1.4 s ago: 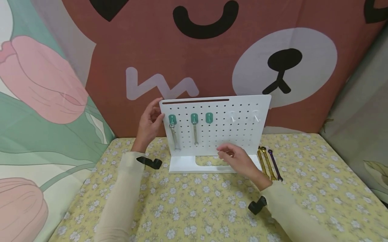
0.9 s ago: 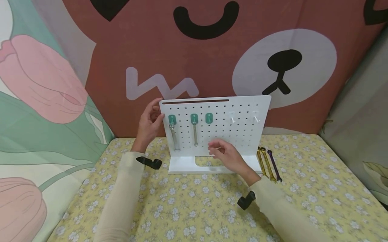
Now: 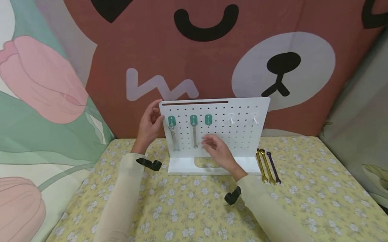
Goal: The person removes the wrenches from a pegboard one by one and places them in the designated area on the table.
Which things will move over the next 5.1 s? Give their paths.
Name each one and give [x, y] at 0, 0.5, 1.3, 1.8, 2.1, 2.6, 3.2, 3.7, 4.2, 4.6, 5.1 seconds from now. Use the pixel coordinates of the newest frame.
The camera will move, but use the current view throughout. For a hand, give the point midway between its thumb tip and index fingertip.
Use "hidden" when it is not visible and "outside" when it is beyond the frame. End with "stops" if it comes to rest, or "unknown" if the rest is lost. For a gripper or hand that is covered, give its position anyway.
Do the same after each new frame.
small silver wrench: [195, 136] [195, 136] [196, 139] [197, 142] [197, 143] [196, 143] [196, 143] [206, 147] [230, 159] [255, 157] [272, 164]
right hand: [203, 142] [196, 143] [197, 145] [198, 148] [197, 148] [196, 148] [197, 148] [208, 153] [233, 165] [257, 161] [274, 166]

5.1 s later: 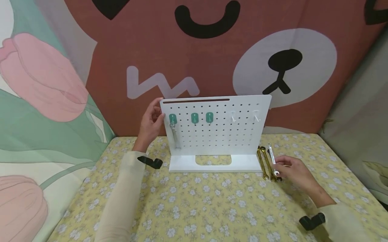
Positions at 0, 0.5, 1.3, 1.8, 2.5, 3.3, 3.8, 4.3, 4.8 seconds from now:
small silver wrench: [273, 161] [282, 162] [283, 165] stops
right hand: [275, 163] [285, 167] [286, 168] [283, 168] [282, 164] [245, 158] [208, 154] [189, 143] [180, 142]

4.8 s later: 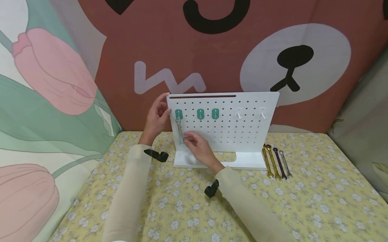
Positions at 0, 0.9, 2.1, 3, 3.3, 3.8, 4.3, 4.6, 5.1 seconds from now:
large silver wrench: [181, 132] [178, 138] [181, 140] [198, 144] [214, 151] [242, 158] [266, 161] [279, 165] [297, 166]
right hand: [185, 138] [180, 147] [183, 150] [200, 154] [218, 160] [247, 167] [271, 169] [284, 171] [301, 171]

